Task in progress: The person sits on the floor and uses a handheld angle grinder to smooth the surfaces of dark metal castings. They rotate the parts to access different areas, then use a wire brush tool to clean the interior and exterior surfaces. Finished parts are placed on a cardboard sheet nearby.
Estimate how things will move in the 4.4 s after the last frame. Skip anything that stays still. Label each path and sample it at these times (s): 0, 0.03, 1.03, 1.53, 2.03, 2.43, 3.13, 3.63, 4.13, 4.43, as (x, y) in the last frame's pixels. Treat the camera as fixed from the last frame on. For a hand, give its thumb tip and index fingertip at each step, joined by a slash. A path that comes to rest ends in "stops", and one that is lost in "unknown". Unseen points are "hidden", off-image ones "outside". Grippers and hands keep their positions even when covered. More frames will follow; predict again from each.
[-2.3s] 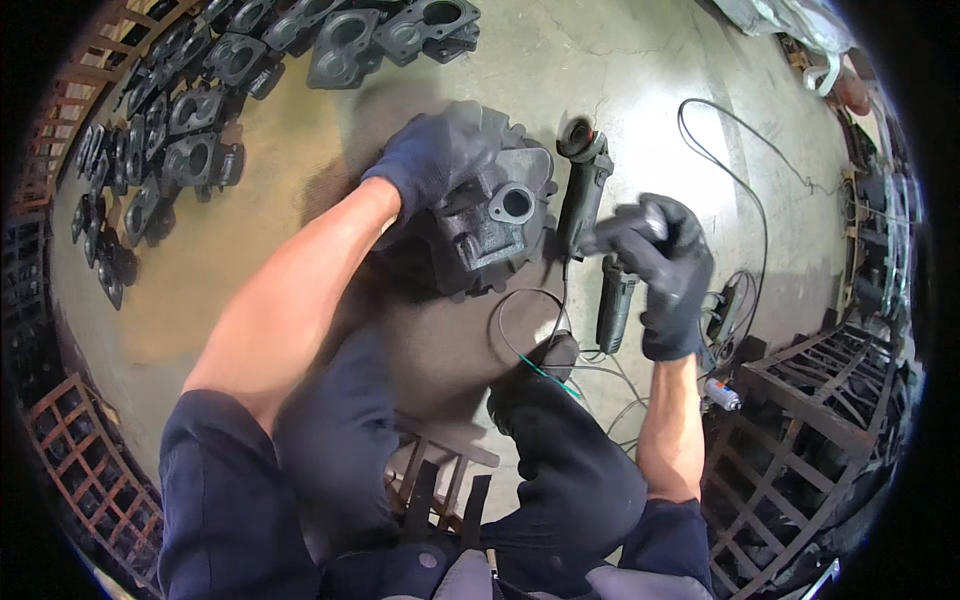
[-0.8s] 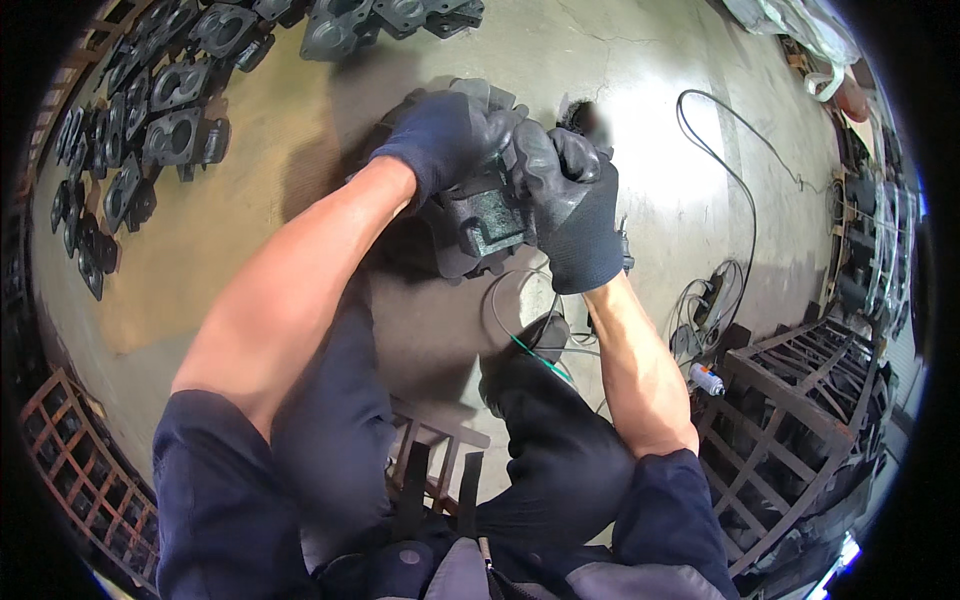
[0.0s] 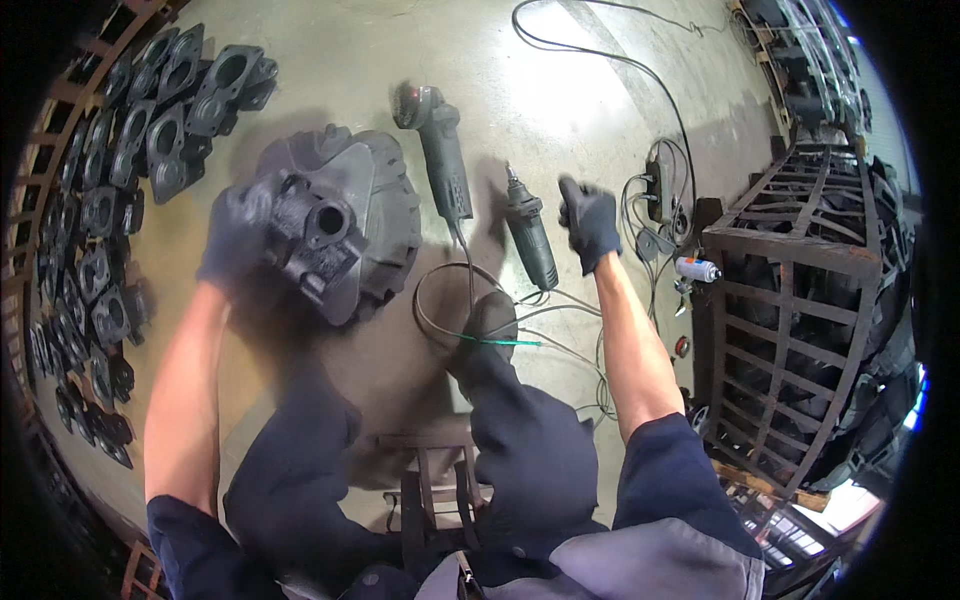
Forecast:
dark metal casting with round bore: (310, 235) (310, 236) (310, 254) (291, 251) stops
black straight die grinder: (530, 232) (530, 232) (521, 236) (422, 399) (320, 355) (322, 311) (355, 296) (340, 282) (344, 275) (355, 279)
cylindrical metal plug gauge: (569, 187) (572, 202) (568, 246) (566, 264) stops
left hand: (265, 200)/(265, 182) (268, 199)/(270, 183) (273, 208)/(260, 185) (488, 451)/(454, 438) (345, 399)/(356, 407) (352, 332)/(370, 357) (400, 308)/(405, 325) (402, 308)/(403, 335) (399, 284)/(396, 315) (409, 280)/(398, 318)
right hand: (559, 177)/(559, 206) (565, 194)/(563, 220) (513, 249)/(525, 253) (441, 362)/(410, 384) (354, 298)/(312, 332) (352, 254)/(317, 282) (367, 235)/(331, 267) (364, 242)/(332, 263) (357, 251)/(326, 249) (366, 249)/(337, 253)

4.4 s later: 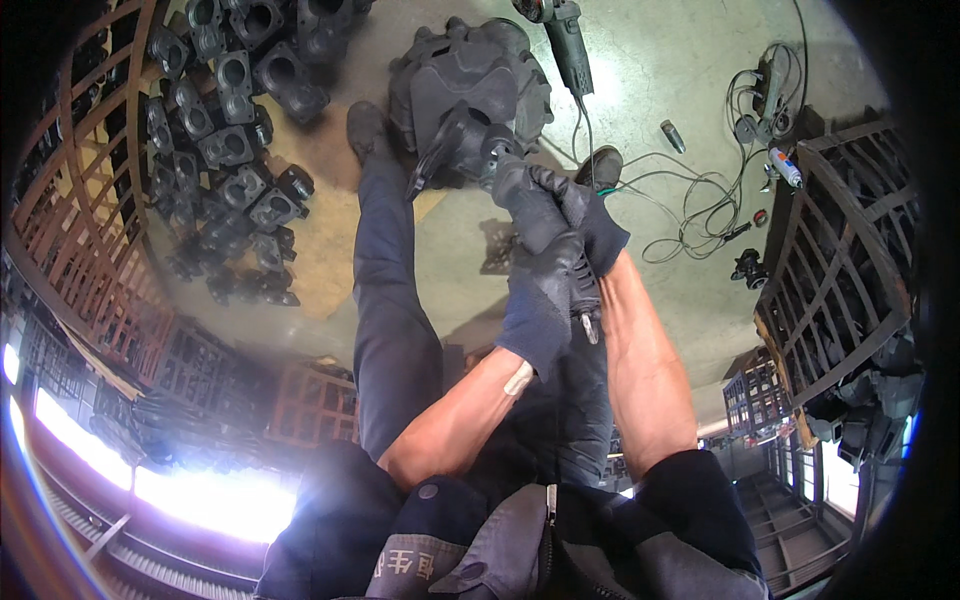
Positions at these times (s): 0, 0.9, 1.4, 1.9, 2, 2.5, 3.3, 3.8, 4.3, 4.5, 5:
black straight die grinder: (542, 228) (539, 224) (542, 228) (538, 223) (535, 224) (524, 215) (508, 210) (581, 264) (686, 161) (662, 132) (646, 113)
left hand: (570, 237)/(560, 241) (572, 234)/(569, 242) (571, 236)/(575, 241) (570, 234)/(562, 241) (568, 246)/(558, 244) (554, 221)/(559, 229) (544, 226)/(550, 233) (616, 322)/(590, 278) (470, 139)/(453, 119) (445, 138)/(434, 120) (443, 138)/(438, 119)
right hand: (537, 185)/(515, 178) (534, 203)/(518, 177) (538, 189)/(519, 177) (539, 180)/(517, 174) (542, 179)/(519, 175) (546, 171)/(523, 167) (561, 181)/(542, 178) (605, 215)/(568, 214) (687, 120)/(680, 112) (662, 98)/(662, 96) (644, 79)/(646, 78)

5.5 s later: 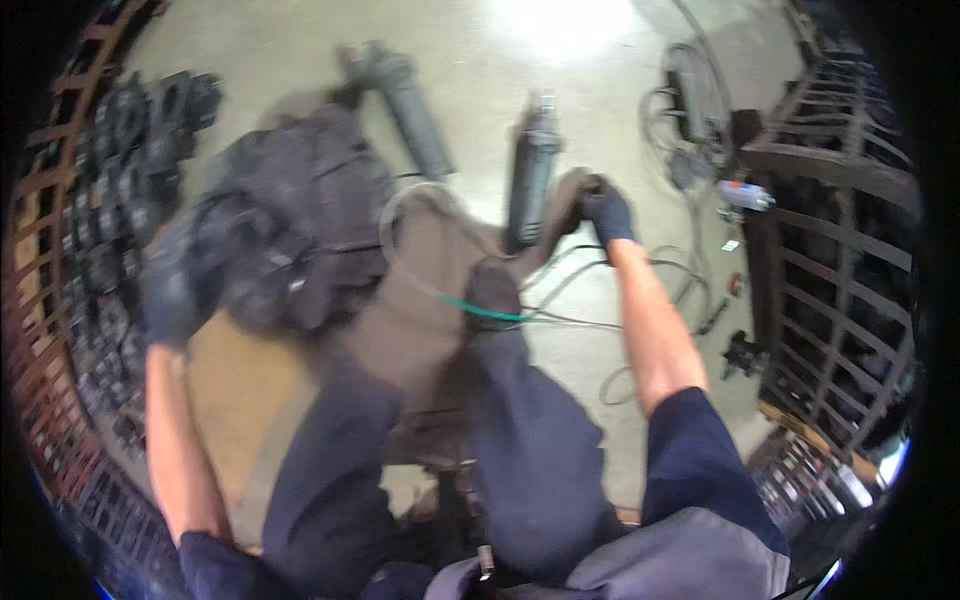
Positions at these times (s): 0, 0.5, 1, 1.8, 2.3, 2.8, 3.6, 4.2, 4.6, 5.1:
dark metal casting with round bore: (252, 255) (307, 218) (335, 196) (339, 202) (338, 203) (343, 201) (342, 204) (340, 214) stops
cylindrical metal plug gauge: (593, 189) (614, 225) (483, 126) (286, 196) (254, 229) (278, 208) (278, 213) (251, 231) (255, 213) (262, 174)
left hand: (218, 254)/(215, 214) (249, 199)/(255, 170) (254, 174)/(264, 166) (257, 170)/(262, 160) (258, 171)/(262, 163) (259, 170)/(264, 162) (263, 171)/(265, 166) (255, 174)/(260, 164) (253, 173)/(260, 160) (258, 184)/(270, 169)
right hand: (590, 186)/(596, 178) (613, 214)/(620, 216) (475, 108)/(489, 65) (289, 213)/(282, 146) (253, 238)/(245, 187) (246, 174)/(278, 172) (238, 170)/(249, 158) (209, 194)/(231, 187) (238, 212)/(228, 185) (237, 206)/(254, 210)

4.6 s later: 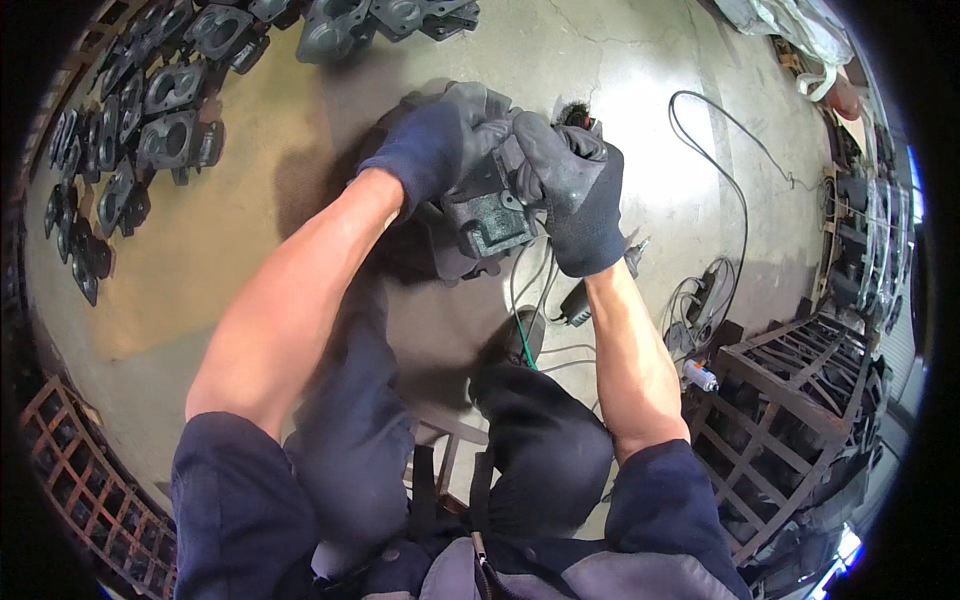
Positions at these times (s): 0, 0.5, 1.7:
dark metal casting with round bore: (489, 201) (481, 201) (465, 215)
cylindrical metal plug gauge: (540, 177) (558, 159) (532, 177)
left hand: (506, 130)/(496, 120) (489, 136)/(493, 132) (485, 162)/(498, 138)
right hand: (525, 160)/(526, 133) (517, 152)/(521, 167) (495, 181)/(497, 194)

